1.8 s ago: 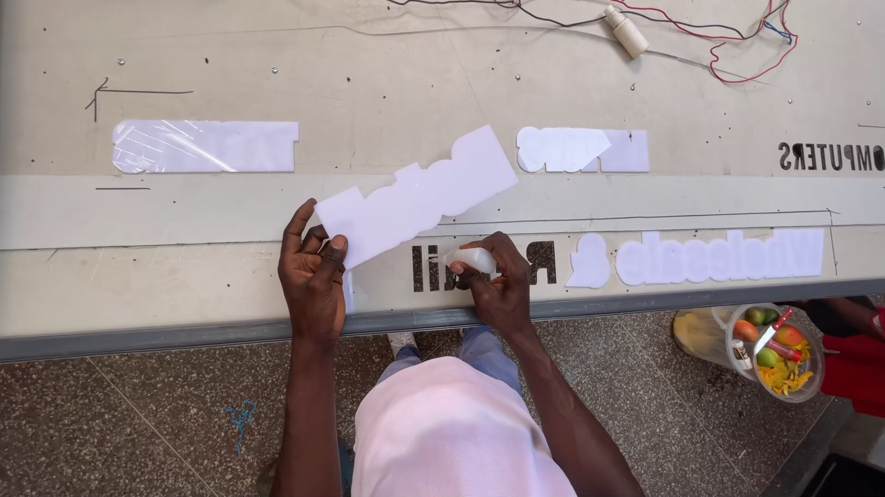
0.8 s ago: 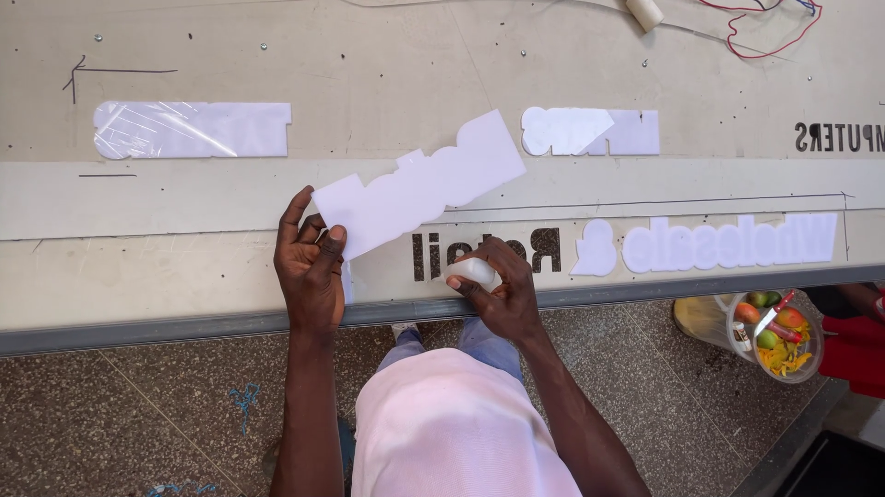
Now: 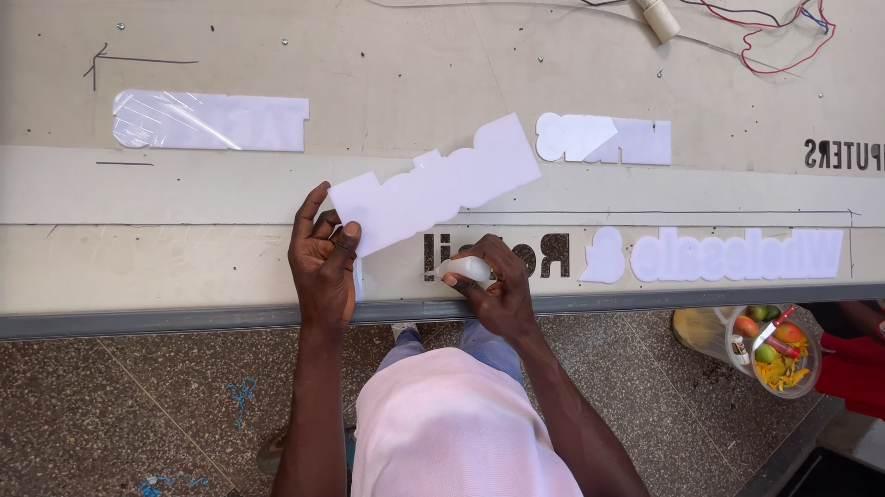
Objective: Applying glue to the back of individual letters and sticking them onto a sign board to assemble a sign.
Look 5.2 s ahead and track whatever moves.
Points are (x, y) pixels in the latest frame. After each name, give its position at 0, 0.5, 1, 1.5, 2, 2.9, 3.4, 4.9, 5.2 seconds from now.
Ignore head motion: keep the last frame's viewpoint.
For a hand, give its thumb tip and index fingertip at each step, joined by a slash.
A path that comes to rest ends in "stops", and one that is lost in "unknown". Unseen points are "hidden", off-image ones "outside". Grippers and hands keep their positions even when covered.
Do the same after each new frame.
small translucent glue bottle: (467, 269) (470, 257) (470, 241) (486, 241) (498, 244) (501, 258) (499, 269) (511, 283) (521, 284)
right hand: (445, 273)/(453, 260) (447, 259)/(459, 247) (446, 242)/(461, 232) (461, 242)/(476, 231) (475, 242)/(490, 231) (479, 255)/(492, 246) (476, 267)/(488, 257) (490, 281)/(498, 270) (499, 281)/(509, 271)

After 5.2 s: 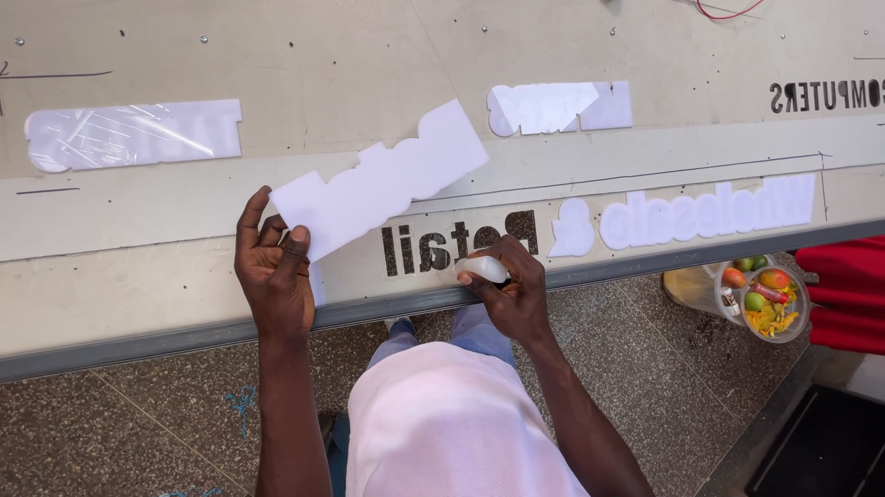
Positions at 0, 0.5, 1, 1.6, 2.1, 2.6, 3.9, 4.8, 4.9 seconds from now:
small translucent glue bottle: (483, 269) (499, 264) (498, 252) (496, 245) (481, 236) (460, 243) (497, 235) (518, 239) (520, 239)
right hand: (460, 270)/(469, 257) (475, 264)/(485, 253) (472, 252)/(485, 240) (472, 244)/(484, 235) (456, 233)/(471, 222) (434, 245)/(447, 232) (471, 232)/(487, 222) (496, 234)/(510, 226) (496, 235)/(511, 227)

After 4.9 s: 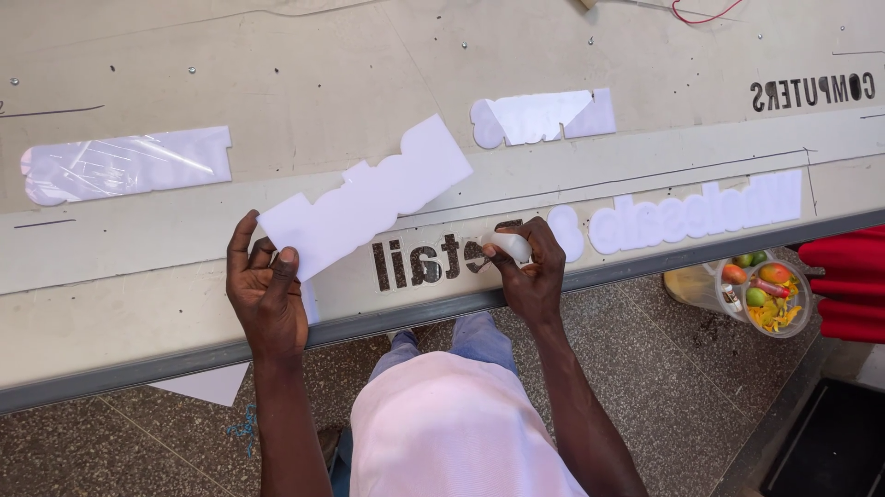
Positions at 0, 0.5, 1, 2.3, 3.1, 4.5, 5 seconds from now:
small translucent glue bottle: (507, 246) (508, 254) (507, 268) (491, 260) (527, 262) (517, 247) (536, 252)
right hand: (483, 242)/(498, 234) (486, 253)/(499, 244) (487, 268)/(501, 259) (467, 259)/(482, 248) (508, 259)/(519, 252) (495, 242)/(510, 234) (512, 247)/(528, 238)

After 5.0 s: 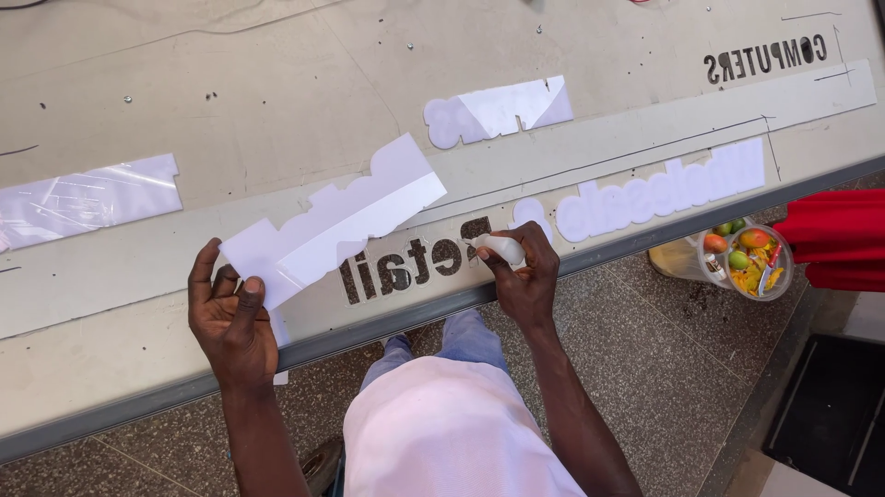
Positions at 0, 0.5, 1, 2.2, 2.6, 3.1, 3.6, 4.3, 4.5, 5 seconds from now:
white acrylic word backing plate: (333, 224) (337, 221) (336, 220) (336, 223) (337, 225) (332, 222) (331, 222) (378, 220) (388, 217) (407, 205)
small translucent glue bottle: (501, 248) (508, 259) (503, 274) (539, 257) (521, 264) (532, 262) (535, 256) (547, 257) (550, 253) (549, 235)
left hand: (253, 282)/(211, 246) (255, 278)/(215, 242) (254, 279)/(213, 242) (260, 280)/(214, 242) (261, 280)/(216, 241) (260, 279)/(213, 242) (260, 279)/(213, 243) (295, 268)/(257, 225) (303, 263)/(266, 219) (317, 243)/(285, 201)
right hand: (477, 246)/(492, 235) (485, 256)/(498, 249) (478, 275)/(491, 264) (517, 259)/(526, 250) (499, 265)/(513, 261) (511, 261)/(523, 259) (513, 253)/(526, 252) (524, 257)/(538, 255) (527, 252)/(541, 252) (525, 233)/(539, 226)

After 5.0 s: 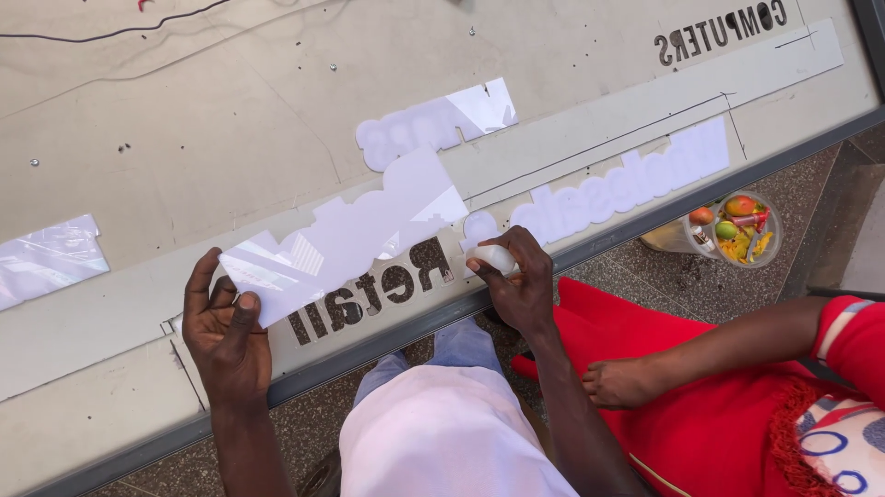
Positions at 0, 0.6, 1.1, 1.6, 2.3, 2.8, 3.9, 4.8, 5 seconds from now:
white acrylic word backing plate: (344, 240) (367, 199) (434, 106) (496, 70) (464, 116) (384, 161) (325, 226) stops
small translucent glue bottle: (494, 258) (481, 217) (490, 163) (506, 137) (512, 150) (499, 186) (483, 240) (474, 246) (470, 249)
left hand: (248, 296)/(210, 255) (275, 254)/(235, 211) (353, 159)/(311, 126) (415, 98)/(381, 66) (383, 154)/(350, 122) (301, 220)/(256, 180) (239, 288)/(200, 247) (245, 291)/(204, 247) (247, 291)/(206, 248)
right hand: (468, 258)/(482, 249) (458, 222)/(469, 214) (471, 173)/(479, 169) (494, 141)/(492, 139) (508, 149)/(504, 148) (487, 184)/(498, 195) (466, 232)/(481, 235) (454, 240)/(471, 243) (448, 244)/(465, 245)

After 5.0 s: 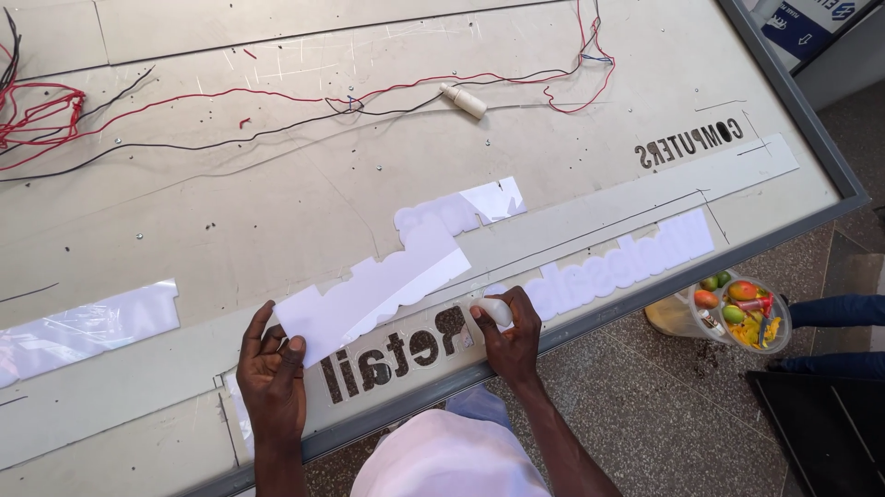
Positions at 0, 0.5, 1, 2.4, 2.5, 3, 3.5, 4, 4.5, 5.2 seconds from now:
white acrylic word backing plate: (373, 291) (375, 290) (375, 294) (381, 293) (378, 291) (358, 277) (412, 253) (476, 250) (414, 305) (394, 339)
small translucent glue bottle: (492, 312) (483, 318) (476, 323) (499, 303) (503, 300) (538, 285) (564, 188) (558, 193) stops
left hand: (301, 342)/(269, 305) (302, 341)/(270, 302) (304, 340)/(272, 303) (306, 336)/(277, 299) (304, 335)/(276, 298) (291, 337)/(254, 306) (371, 308)/(323, 284) (417, 286)/(387, 267) (320, 341)/(315, 324) (313, 378)/(300, 360)
right hand: (473, 306)/(488, 308) (462, 317)/(479, 314) (457, 326)/(465, 314) (485, 302)/(495, 308) (490, 300)/(497, 304) (531, 292)/(531, 266) (557, 196)/(565, 183) (580, 227)/(566, 218) (503, 296)/(500, 272) (477, 317)/(479, 296)

